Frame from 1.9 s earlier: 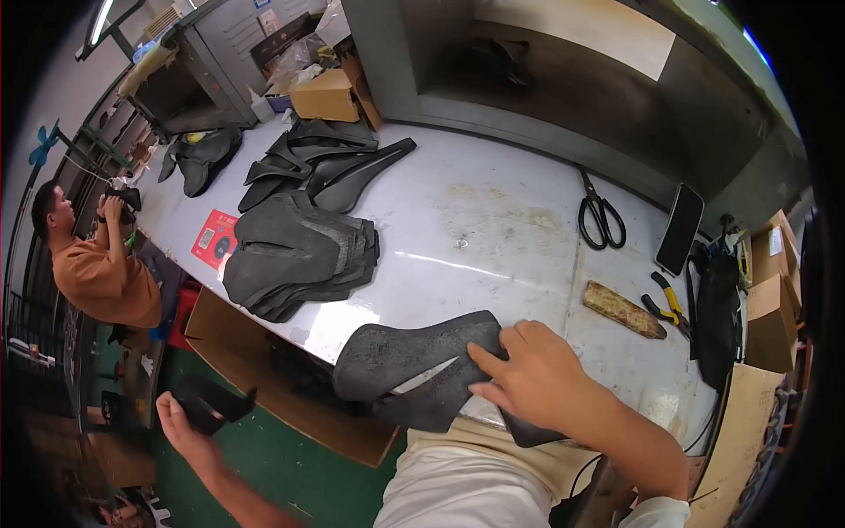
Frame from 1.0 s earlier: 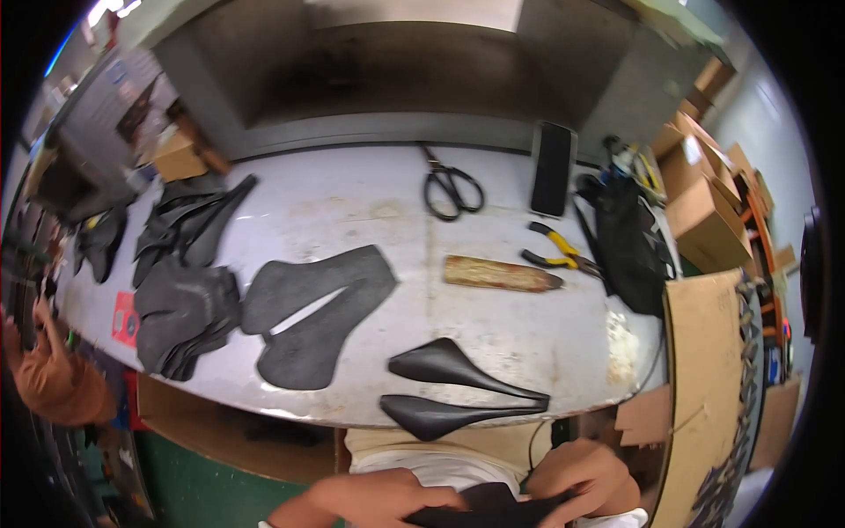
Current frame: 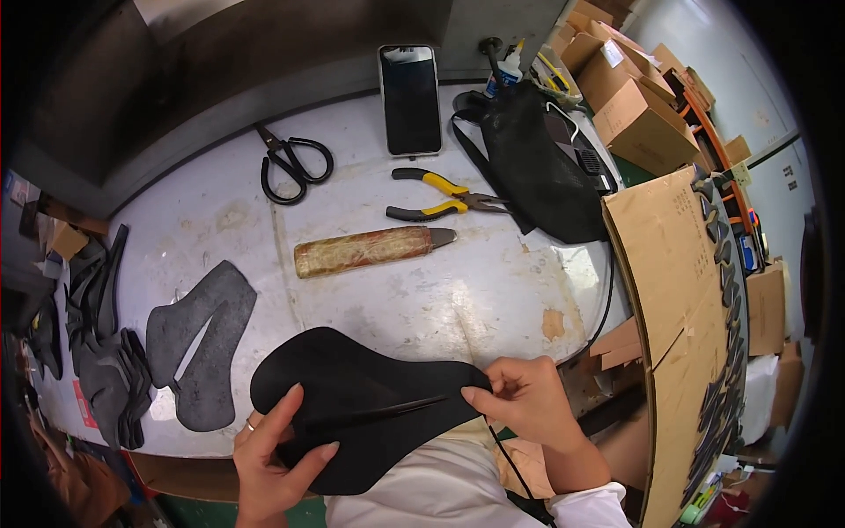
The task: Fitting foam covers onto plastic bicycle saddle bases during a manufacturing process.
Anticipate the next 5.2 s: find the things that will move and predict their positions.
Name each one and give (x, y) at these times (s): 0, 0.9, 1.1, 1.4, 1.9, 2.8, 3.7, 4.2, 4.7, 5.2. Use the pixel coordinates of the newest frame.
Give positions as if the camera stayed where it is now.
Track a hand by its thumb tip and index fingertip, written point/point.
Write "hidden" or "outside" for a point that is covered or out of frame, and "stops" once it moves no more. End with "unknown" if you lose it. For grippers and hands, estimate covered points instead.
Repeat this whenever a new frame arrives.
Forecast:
black foam saddle cover: (363, 409) (327, 420) (353, 456) (354, 524) (330, 495) (517, 508) (501, 515) (499, 516) (504, 508) (513, 472)
black plastic saddle base: hidden hidden hidden (387, 425) (394, 460) (532, 398) (516, 436) (514, 440) (503, 427) (468, 401)
left hand: (323, 454)/(293, 392) (272, 438)/(257, 394) (293, 465)/(292, 436) outside (248, 439)/(234, 428) (363, 481)/(374, 472) (375, 496)/(386, 483) (381, 509)/(387, 497) (378, 493)/(398, 464) (368, 503)/(391, 466)
right hand: (471, 393)/(494, 399) (464, 419)/(456, 412) (458, 363)/(362, 396) (402, 439)/(389, 397) (446, 483)/(475, 443) (412, 438)/(412, 424) (416, 495)/(413, 488) (416, 500)/(423, 493) (419, 489)/(412, 480) (466, 506)/(455, 490)

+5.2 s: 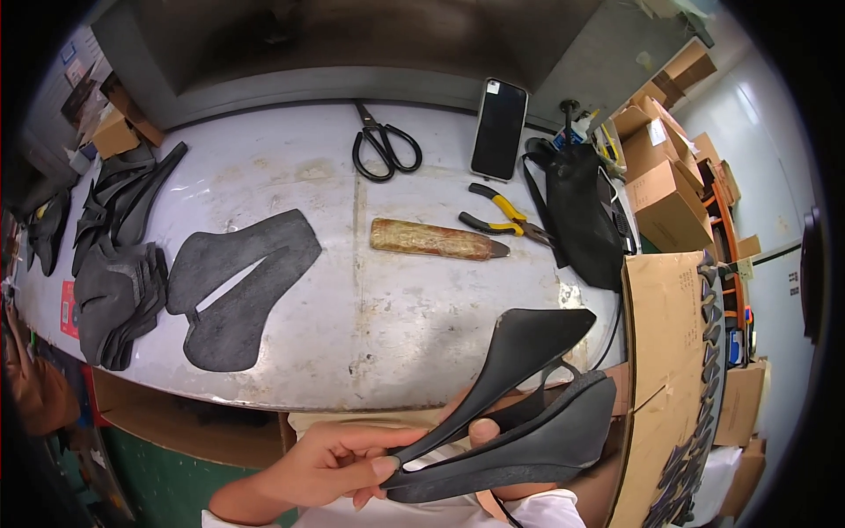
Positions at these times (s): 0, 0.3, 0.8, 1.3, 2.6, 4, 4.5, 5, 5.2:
black foam saddle cover: (528, 451) (519, 446) (524, 423) (482, 420) (463, 499) (467, 460) (423, 403) (421, 437) (444, 482)
black plastic saddle base: (502, 383) (490, 375) (473, 364) (418, 383) (421, 443) (427, 420) (409, 421) (391, 422) (415, 443)
left hand: (391, 467)/(419, 434) (391, 470)/(415, 434) (405, 475)/(419, 427) (407, 394)/(385, 331) (408, 478)/(418, 394) (414, 445)/(404, 364) (430, 467)/(365, 360) (299, 475)/(334, 468) (357, 441)/(354, 397)
right hand: (475, 485)/(470, 466) (435, 440)/(432, 415) (467, 413)/(433, 424) (459, 404)/(436, 420) (454, 451)/(459, 437) (452, 442)/(497, 370) (441, 450)/(442, 440) (504, 383)/(481, 386) (481, 423)/(441, 411)

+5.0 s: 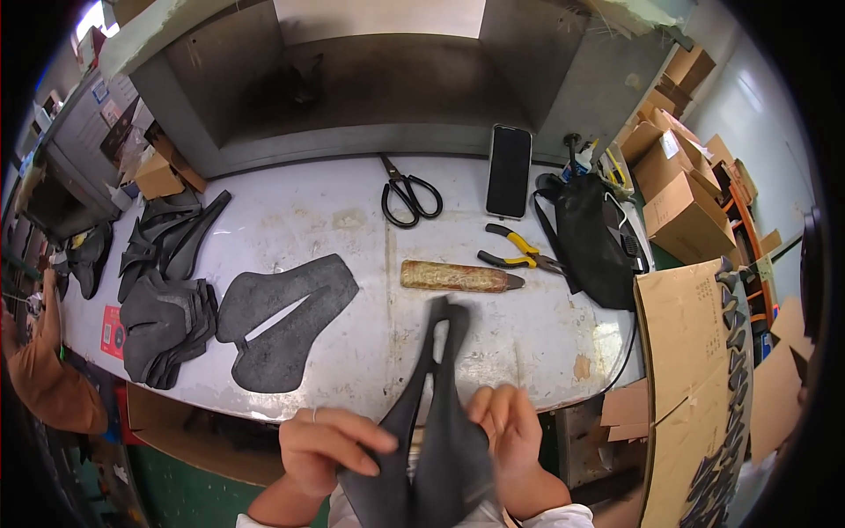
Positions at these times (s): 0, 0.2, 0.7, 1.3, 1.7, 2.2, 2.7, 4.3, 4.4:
black foam saddle cover: (442, 442) (463, 485) (459, 465) (453, 495) (445, 486) (450, 494) (468, 492) (491, 477) (490, 476)
black plastic saddle base: (416, 429) (438, 450) (446, 458) (450, 472) (449, 471) (469, 460) (455, 456) (447, 448) (446, 448)
left hand: (334, 467)/(364, 467) (386, 447)/(385, 408) (432, 473)/(442, 395) (433, 482)/(461, 443) (432, 482)/(461, 448) (445, 480)/(468, 448) (428, 481)/(452, 433) (429, 469)/(439, 432) (428, 471)/(439, 434)
right hand: (520, 398)/(498, 400) (498, 433)/(462, 424) (502, 438)/(467, 427) (497, 447)/(464, 459) (470, 464)/(468, 444) (457, 466)/(465, 449) (451, 473)/(453, 448) (440, 487)/(410, 456) (439, 489)/(409, 457)

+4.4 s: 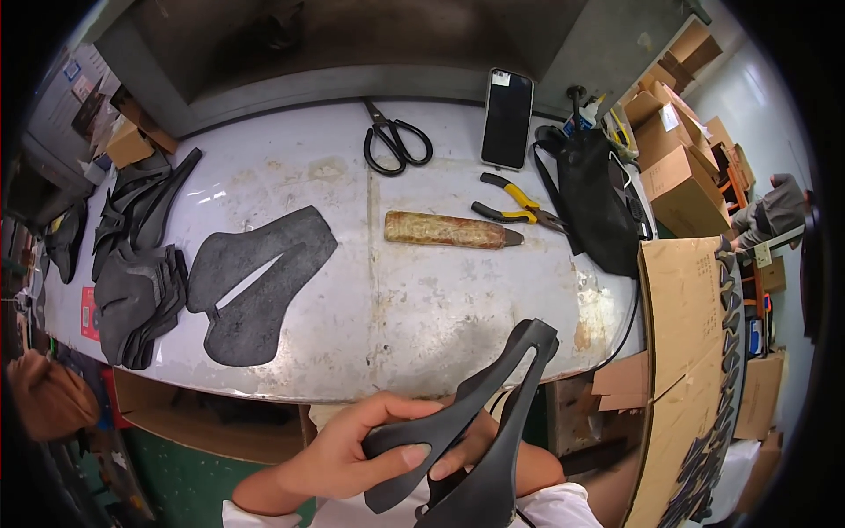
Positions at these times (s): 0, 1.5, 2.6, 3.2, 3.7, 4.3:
black foam saddle cover: (491, 462) (488, 407) (430, 317) (413, 308) (464, 404) (289, 361)
black plastic saddle base: (442, 429) (441, 388) (391, 325) (376, 310) (421, 383) hidden
left hand: (423, 457)/(435, 414) (422, 436)/(412, 372) (393, 406)/(323, 344) (375, 365)/(328, 306) (408, 434)/(391, 347) (338, 374)/(361, 330)
right hand: (434, 474)/(401, 436) (421, 472)/(405, 399) (443, 437)/(457, 465) (425, 520)/(413, 407) (524, 441)/(509, 426) (430, 475)/(445, 436)

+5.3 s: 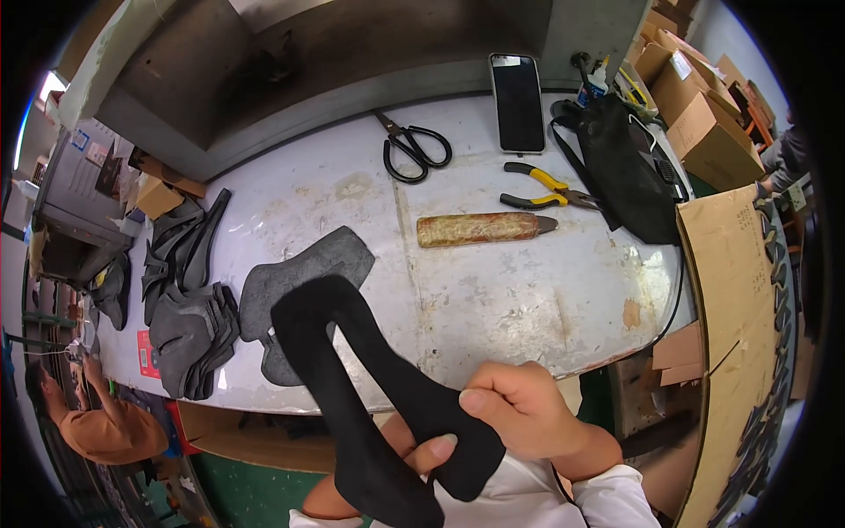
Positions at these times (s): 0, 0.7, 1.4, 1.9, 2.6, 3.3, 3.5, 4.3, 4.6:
black foam saddle cover: (376, 396) (444, 405) (362, 415) (379, 432) (418, 459) (446, 459) (422, 430) (428, 343) (322, 343)
left hand: (449, 445)/(460, 406) (477, 461)/(462, 397) (424, 420)/(431, 415) (347, 372)/(432, 389) (436, 411)/(462, 362) (458, 426)/(471, 414) (428, 412)/(442, 400) (469, 435)/(488, 399) (425, 411)/(419, 361)
right hand: (464, 396)/(468, 405) (468, 400)/(481, 401) (519, 414)/(473, 418) (452, 405)/(467, 409) (460, 381)/(472, 385) (459, 383)/(461, 400) (489, 368)/(482, 393) (490, 401)/(495, 397) (473, 426)/(483, 395)

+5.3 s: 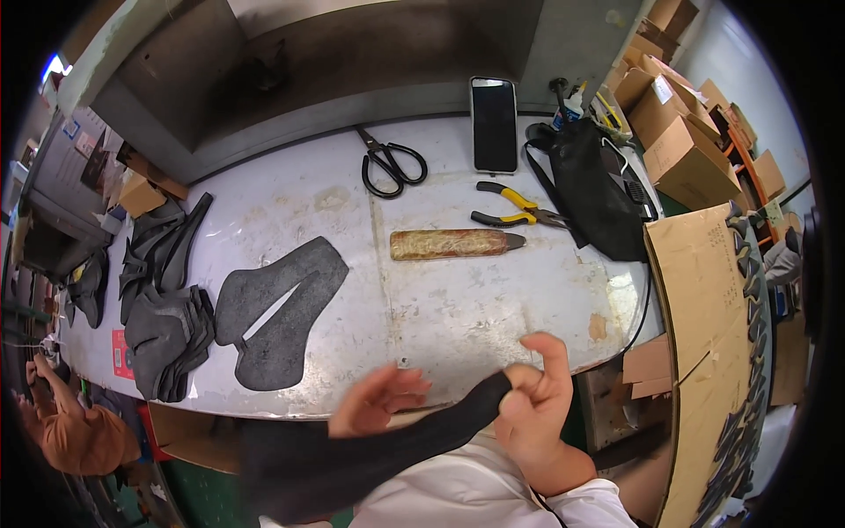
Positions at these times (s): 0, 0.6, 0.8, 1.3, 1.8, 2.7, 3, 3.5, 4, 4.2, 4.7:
black foam saddle cover: (363, 455) (434, 442) (428, 446) (454, 444) (418, 321) (350, 48) stops
black covered saddle: (257, 74) (257, 74) (257, 74) (257, 74) (257, 74) (257, 74) (228, 130) (425, 452) (443, 454) (429, 460) (442, 466)
left hand: (388, 415)/(395, 371) (416, 379)/(424, 399) (425, 384)/(425, 384) (431, 375)/(440, 381) (391, 260)/(386, 246) (301, 123)/(290, 106) (196, 168)/(168, 166) (447, 423)/(443, 402) (441, 437)/(440, 423) (429, 424)/(430, 409) (419, 408)/(426, 395)
right hand: (489, 408)/(520, 346) (455, 393)/(467, 360) (449, 385)/(467, 351) (458, 383)/(469, 401) (527, 346)/(518, 364) (513, 353)/(520, 366) (503, 355)/(511, 364) (437, 413)/(468, 394) (435, 398)/(439, 413) (452, 403)/(459, 407) (445, 392)/(451, 407)

